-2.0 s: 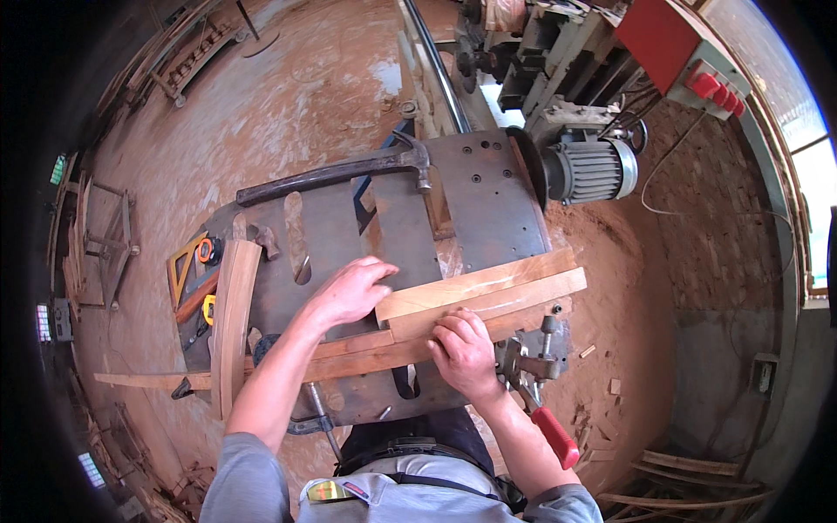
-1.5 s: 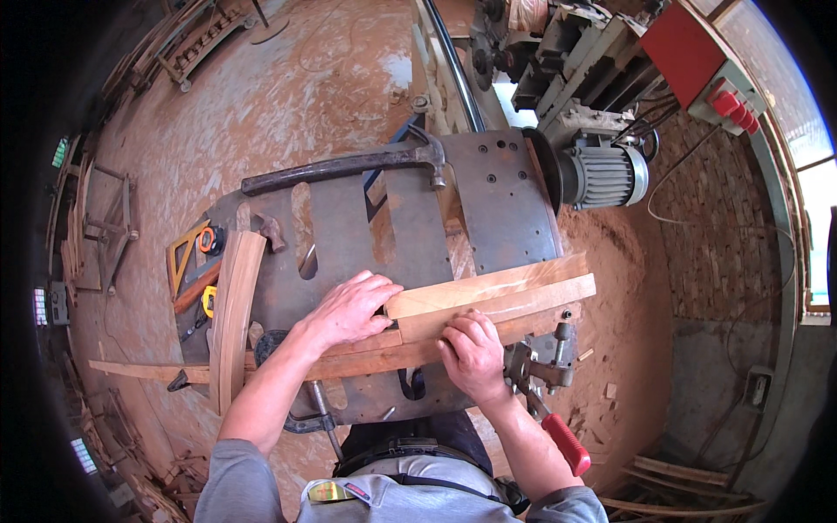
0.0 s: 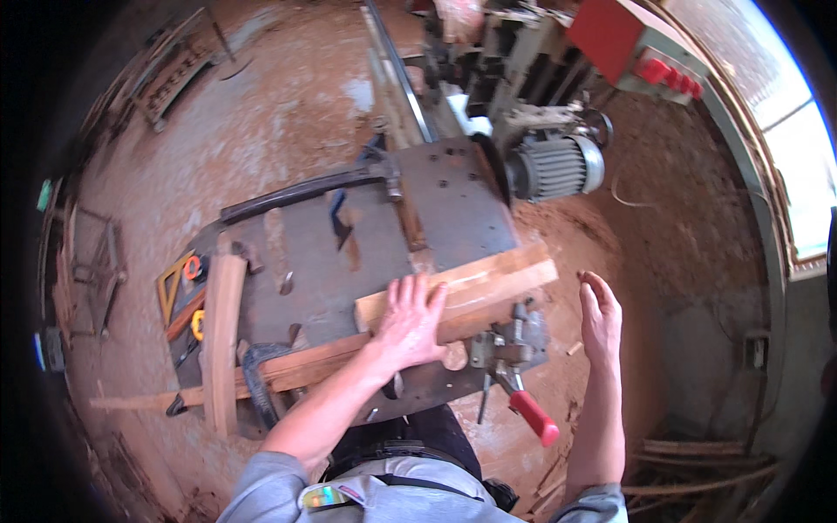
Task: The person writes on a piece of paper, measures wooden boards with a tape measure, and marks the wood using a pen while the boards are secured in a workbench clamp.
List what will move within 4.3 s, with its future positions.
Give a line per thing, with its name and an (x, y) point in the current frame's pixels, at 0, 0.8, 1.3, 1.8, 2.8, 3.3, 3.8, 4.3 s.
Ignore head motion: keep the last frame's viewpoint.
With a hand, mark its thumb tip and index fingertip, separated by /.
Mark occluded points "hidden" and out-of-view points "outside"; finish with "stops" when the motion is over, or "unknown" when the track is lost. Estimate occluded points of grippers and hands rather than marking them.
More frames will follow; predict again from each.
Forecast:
short wooden board: (471, 299) (481, 291) (480, 287) (480, 280) (481, 273) (471, 278) (465, 283) (475, 298)
short wooden board: (455, 280) (456, 274) (452, 266) (450, 260) (447, 255) (440, 254) (444, 253) (452, 277)
metal sliding saw table: (351, 277) (375, 262) (370, 258) (370, 251) (371, 241) (364, 237) (363, 240) (371, 263)
left hand: (441, 349)/(439, 285) (440, 345)/(442, 290) (435, 337)/(438, 281) (430, 332)/(435, 276) (429, 327)/(434, 274) (428, 322)/(432, 272) (433, 325)/(436, 273) (443, 344)/(446, 289)
right hand: (585, 290)/(584, 279) (547, 341)/(541, 340) (472, 366)/(451, 370) (467, 358)/(451, 359) (467, 350)/(445, 354) (467, 343)/(448, 344) (469, 347)/(453, 345) (509, 361)/(512, 362)

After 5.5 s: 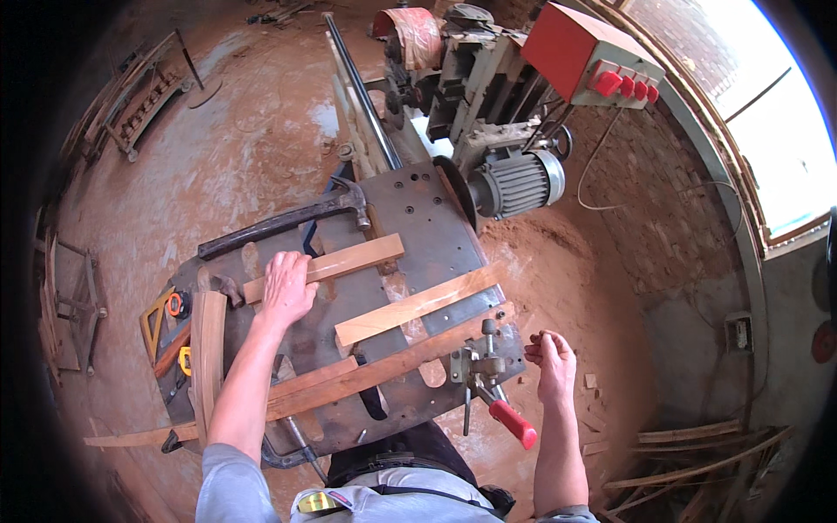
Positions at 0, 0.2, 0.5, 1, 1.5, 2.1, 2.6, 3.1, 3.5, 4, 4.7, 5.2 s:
short wooden board: (417, 305) (422, 302) (444, 241) (396, 275) (456, 321) (453, 327) (440, 322) stops
short wooden board: (212, 362) (212, 362) (212, 362) (212, 362) (212, 362) (212, 362) (214, 365) (214, 367) (227, 341) (261, 320) (334, 303) (384, 296)
left hand: (320, 287)/(312, 257) (396, 318)/(388, 280) (429, 294)/(419, 266) (438, 309)/(443, 287) (445, 339)/(429, 303) (441, 334)/(423, 315) (229, 401)/(203, 381) (221, 399)/(212, 384) (215, 352)/(242, 338) (233, 328)/(280, 317) (345, 343)/(322, 309) (368, 334)/(357, 296)
right hand: (546, 335)/(538, 333) (543, 345)/(535, 344) (514, 340)/(507, 335) (506, 298)/(500, 296) (543, 279)/(538, 274) (521, 285)/(525, 278) (541, 312)/(540, 308) (556, 318)/(552, 313) (622, 329)/(615, 316) (609, 370)/(604, 351) (571, 362)/(564, 350) (543, 351)/(538, 342)

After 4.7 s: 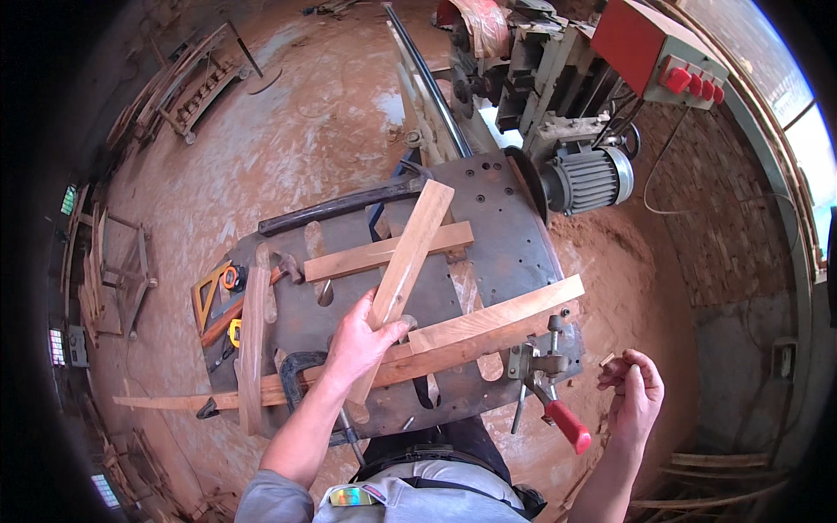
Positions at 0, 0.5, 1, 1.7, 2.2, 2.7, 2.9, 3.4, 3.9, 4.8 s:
short wooden board: (497, 315) (497, 315) (497, 315) (510, 311) (511, 308) (501, 311) (504, 312) (512, 303) (515, 298) (510, 285)
short wooden board: (398, 285) (450, 282) (492, 290) (489, 292) (488, 293) (488, 294) (490, 295) (497, 286) (495, 282) (488, 271)
metal sliding saw table: (390, 294) (390, 294) (390, 294) (390, 294) (390, 294) (390, 294) (390, 294) (390, 294) (406, 269) (403, 258)
left hand: (405, 326)/(384, 290) (429, 319)/(422, 280) (486, 308)/(485, 277) (487, 311)/(484, 283) (489, 312)/(481, 284) (493, 355)/(500, 302) (491, 354)/(498, 303) (480, 353)/(492, 299) (476, 346)/(485, 294) (468, 333)/(480, 284)
right hand: (631, 367)/(625, 353) (604, 353)/(599, 343) (595, 363)/(592, 353) (589, 362)/(586, 353) (585, 322)/(586, 314) (576, 291)/(583, 279) (570, 295)/(580, 281) (567, 291)/(580, 277) (574, 348)/(565, 349) (505, 354)/(485, 359)

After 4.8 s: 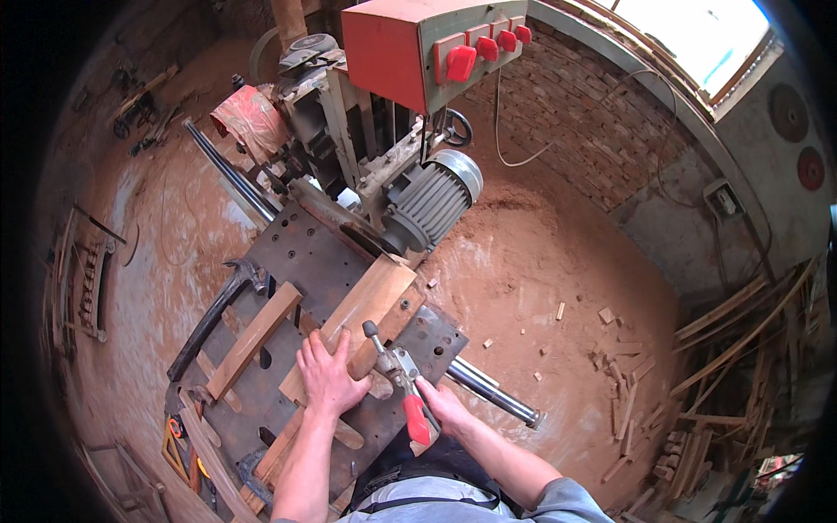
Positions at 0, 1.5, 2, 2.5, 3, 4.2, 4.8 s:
short wooden board: (368, 318) (379, 347) (373, 336) (268, 346) stops
short wooden board: (343, 318) (348, 340) (330, 347) (330, 347) (331, 271) (389, 349) (380, 348)
metal sliding saw table: (298, 345) (316, 379) stops
left hand: (365, 378)/(343, 332) (391, 388)/(363, 340) (380, 356)/(352, 327) (288, 357)/(268, 327) (337, 321)/(319, 297) (380, 362)/(364, 359) (238, 481)/(216, 480)
right hand: (418, 376)/(409, 390) (456, 313)/(465, 319) (445, 247)/(442, 247) (464, 300)/(461, 301) (432, 310)/(429, 311) (448, 276)/(449, 276) (483, 279)/(482, 285)

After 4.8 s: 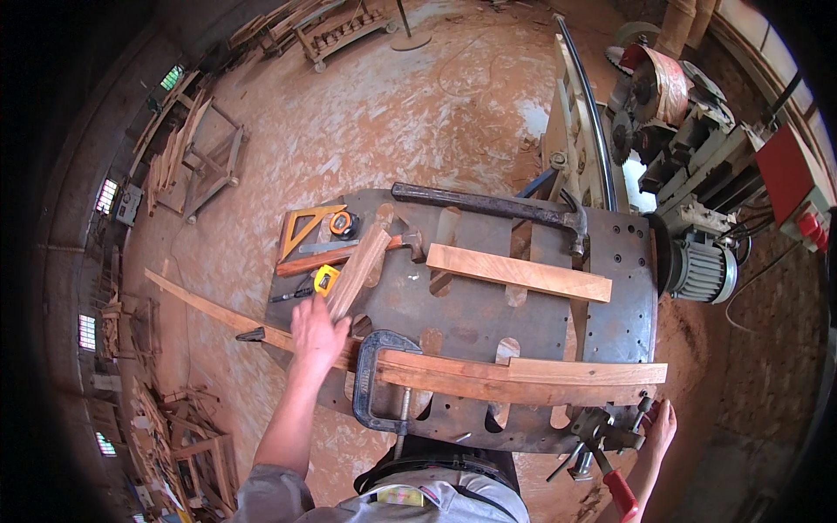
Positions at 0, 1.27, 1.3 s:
short wooden board: (351, 281) (596, 340) (596, 340)
left hand: (347, 318)/(323, 294) (558, 350)/(565, 315) (563, 351)/(570, 317)
right hand: (666, 400)/(658, 400) (655, 416)/(656, 410) (655, 411)/(657, 405)

